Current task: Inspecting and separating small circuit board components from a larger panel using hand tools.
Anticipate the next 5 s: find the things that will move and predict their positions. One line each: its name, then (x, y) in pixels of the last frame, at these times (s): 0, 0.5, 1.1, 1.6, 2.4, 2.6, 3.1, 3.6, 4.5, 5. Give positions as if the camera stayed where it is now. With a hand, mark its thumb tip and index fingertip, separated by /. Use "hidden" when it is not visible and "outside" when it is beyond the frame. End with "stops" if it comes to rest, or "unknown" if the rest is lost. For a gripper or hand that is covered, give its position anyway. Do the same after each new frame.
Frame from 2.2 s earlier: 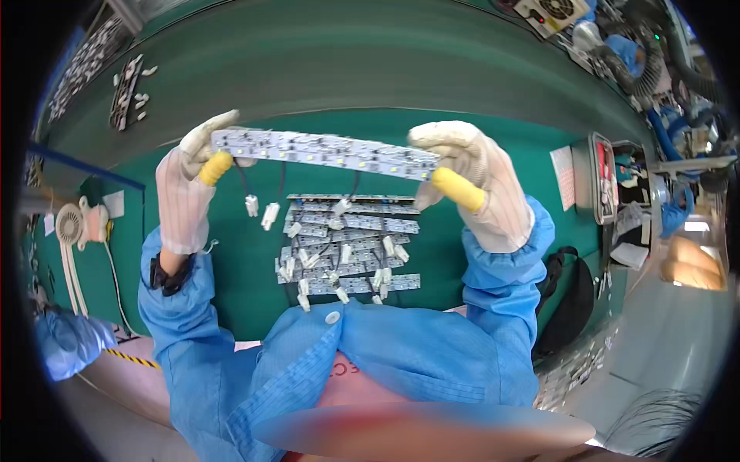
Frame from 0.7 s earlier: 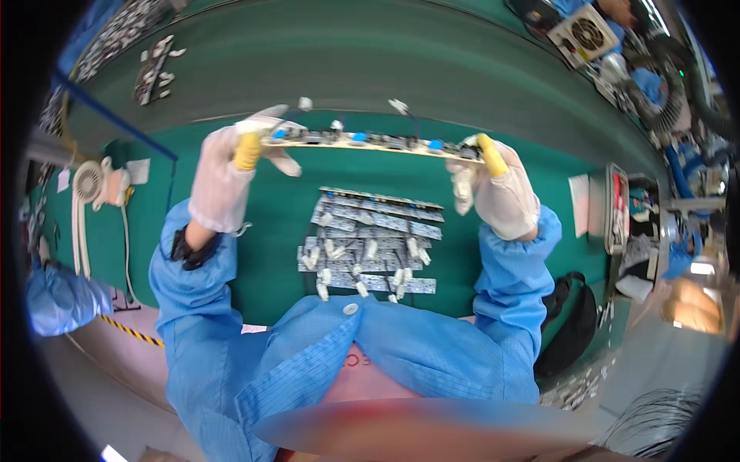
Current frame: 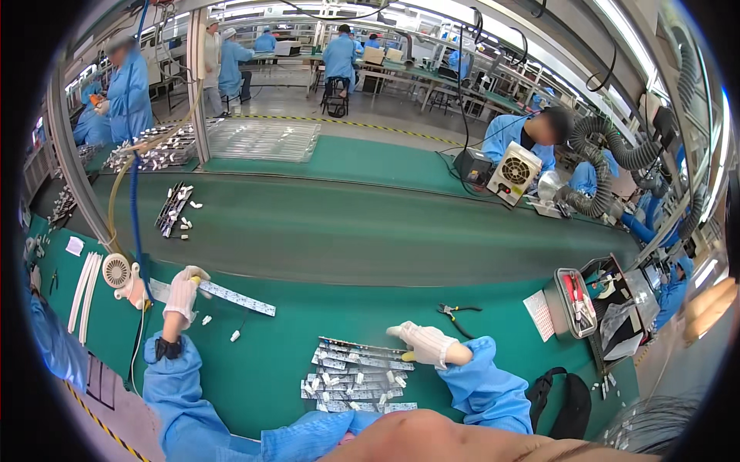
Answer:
long white LED circuit board with wired connectors: (364, 345) (354, 323) (360, 310) stops
left hand: (196, 279)/(203, 280) (291, 311)/(314, 288) (316, 329)/(309, 298) (318, 332)/(311, 301) (317, 332)/(311, 302) (318, 332)/(311, 301) (318, 331)/(311, 301) (314, 334)/(309, 306) (307, 331)/(301, 307) (313, 335)/(305, 304)
right hand: (402, 353)/(390, 329) (425, 319)/(416, 305) (421, 300)/(414, 291) (420, 304)/(414, 293) (422, 304)/(413, 294) (421, 305)/(414, 293) (421, 303)/(412, 294) (419, 302)/(408, 297) stops

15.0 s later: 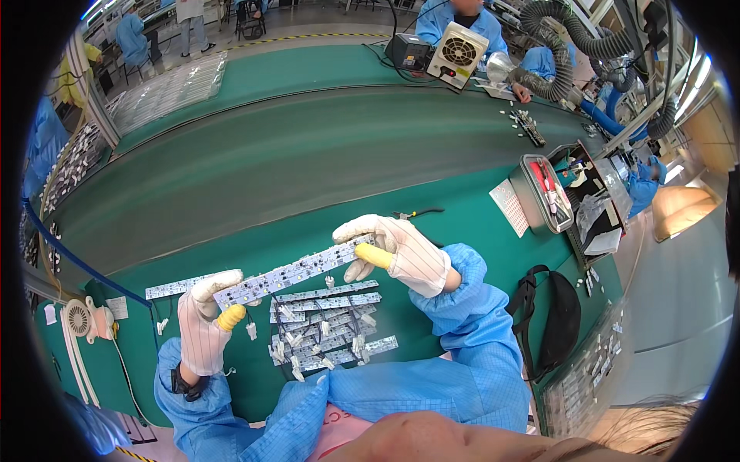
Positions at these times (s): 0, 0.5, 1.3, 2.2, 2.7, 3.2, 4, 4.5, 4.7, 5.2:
long white LED circuit board with wired connectors: (291, 273) (292, 273) (291, 273) (292, 273) (292, 274) (294, 275) (299, 266) stops
left hand: (244, 312)/(233, 275) (245, 313)/(234, 276) (246, 314)/(234, 276) (246, 316)/(235, 278) (247, 313)/(232, 277) (252, 317)/(235, 278) (245, 312)/(241, 272) (256, 316)/(245, 276) (262, 319)/(247, 279) (256, 311)/(246, 273)
right hand: (356, 250)/(338, 236) (357, 250)/(339, 236) (356, 251)/(338, 237) (360, 251)/(340, 236) (359, 253)/(339, 237) (367, 244)/(342, 235) (376, 232)/(356, 217) (382, 232)/(368, 206) stops

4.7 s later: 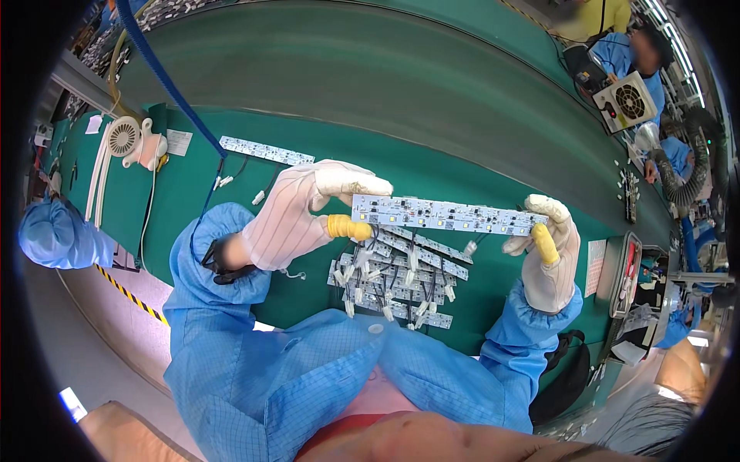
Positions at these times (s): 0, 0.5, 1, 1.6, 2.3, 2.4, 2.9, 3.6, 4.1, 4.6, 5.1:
long white LED circuit board with wired connectors: (454, 217) (448, 214) (415, 180) hidden hidden hidden hidden (446, 180) (471, 175) (462, 185) (449, 198)
left hand: (372, 243)/(375, 189) (373, 232)/(372, 181) (309, 160)/(309, 121) (525, 306)/(532, 286) (514, 282)/(520, 250) (509, 272)/(519, 238) (342, 150)/(354, 117) (119, 256)/(96, 102) unknown
right hand: (546, 229)/(528, 194) (542, 232)/(524, 196) (497, 221)/(487, 198) (514, 176)/(505, 153) (553, 331)/(552, 314) (552, 328)/(551, 311) (523, 257)/(522, 244) (511, 213)/(498, 189) (515, 223)/(500, 200) (507, 228)/(494, 203) (520, 229)/(506, 205)

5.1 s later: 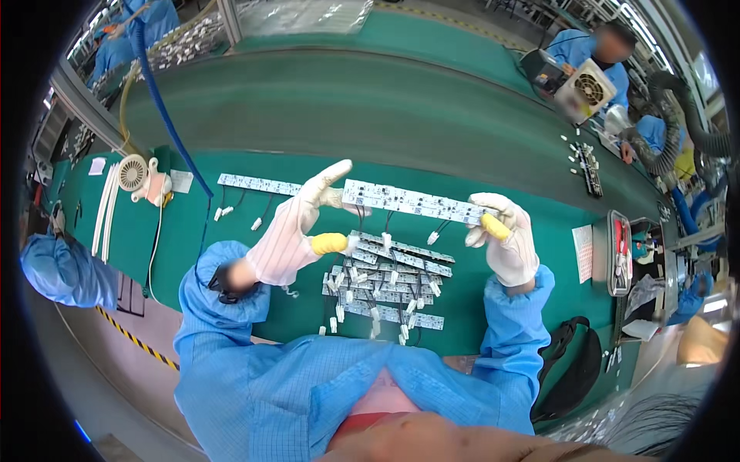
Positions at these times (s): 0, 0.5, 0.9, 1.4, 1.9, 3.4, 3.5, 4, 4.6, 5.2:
long white LED circuit board with wired connectors: (420, 203) (414, 208) (413, 216) (411, 215) (410, 215) (412, 209) (409, 206) (405, 215) (406, 205) (405, 207)
left hand: (354, 248)/(344, 164) (353, 226)/(353, 192) (352, 240)/(352, 198) (348, 228)/(347, 193) (347, 224)/(346, 186) (335, 195)/(333, 170) (329, 196)/(332, 169) (344, 236)/(346, 190) (346, 213)/(349, 173) (345, 211)/(346, 175)
right hand: (487, 219)/(473, 202) (496, 212)/(478, 191) (494, 214)/(480, 198) (494, 220)/(485, 204) (502, 229)/(484, 208) (505, 248)/(475, 210) (490, 235)/(471, 206) (486, 214)/(475, 201) (490, 216)/(477, 198) (488, 223)/(478, 204)

